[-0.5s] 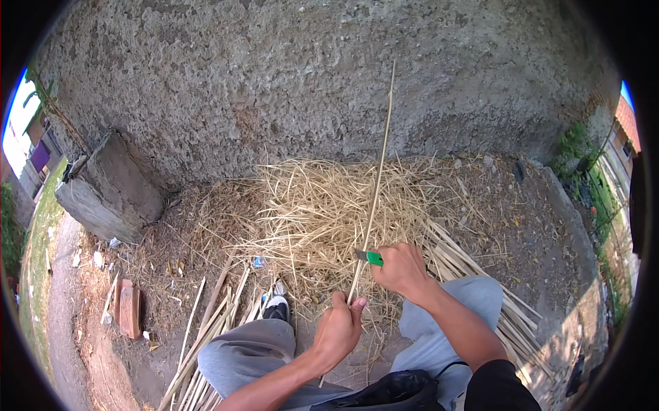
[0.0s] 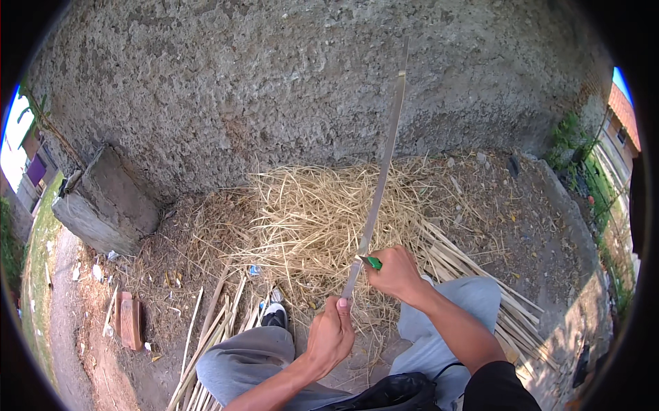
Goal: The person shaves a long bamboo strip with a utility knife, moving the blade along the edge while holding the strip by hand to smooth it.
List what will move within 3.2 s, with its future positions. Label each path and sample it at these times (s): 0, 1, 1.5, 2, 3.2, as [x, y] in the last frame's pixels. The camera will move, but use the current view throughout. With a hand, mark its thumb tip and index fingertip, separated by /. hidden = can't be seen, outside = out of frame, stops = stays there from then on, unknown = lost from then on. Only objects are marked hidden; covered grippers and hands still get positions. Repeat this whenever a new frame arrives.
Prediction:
long bamboo strip: [374, 211] [369, 248] [383, 250] [362, 275] [355, 267]
green utility knife: [374, 263] [380, 243] [399, 219] [401, 206] [426, 217]
left hand: [346, 301]/[342, 309] [359, 324]/[352, 332] [345, 361]/[336, 362] outside [243, 400]/[238, 395]
right hand: [369, 263]/[376, 270] [386, 243]/[389, 247] [403, 230]/[406, 229] [404, 218]/[408, 216] [404, 207]/[398, 212]

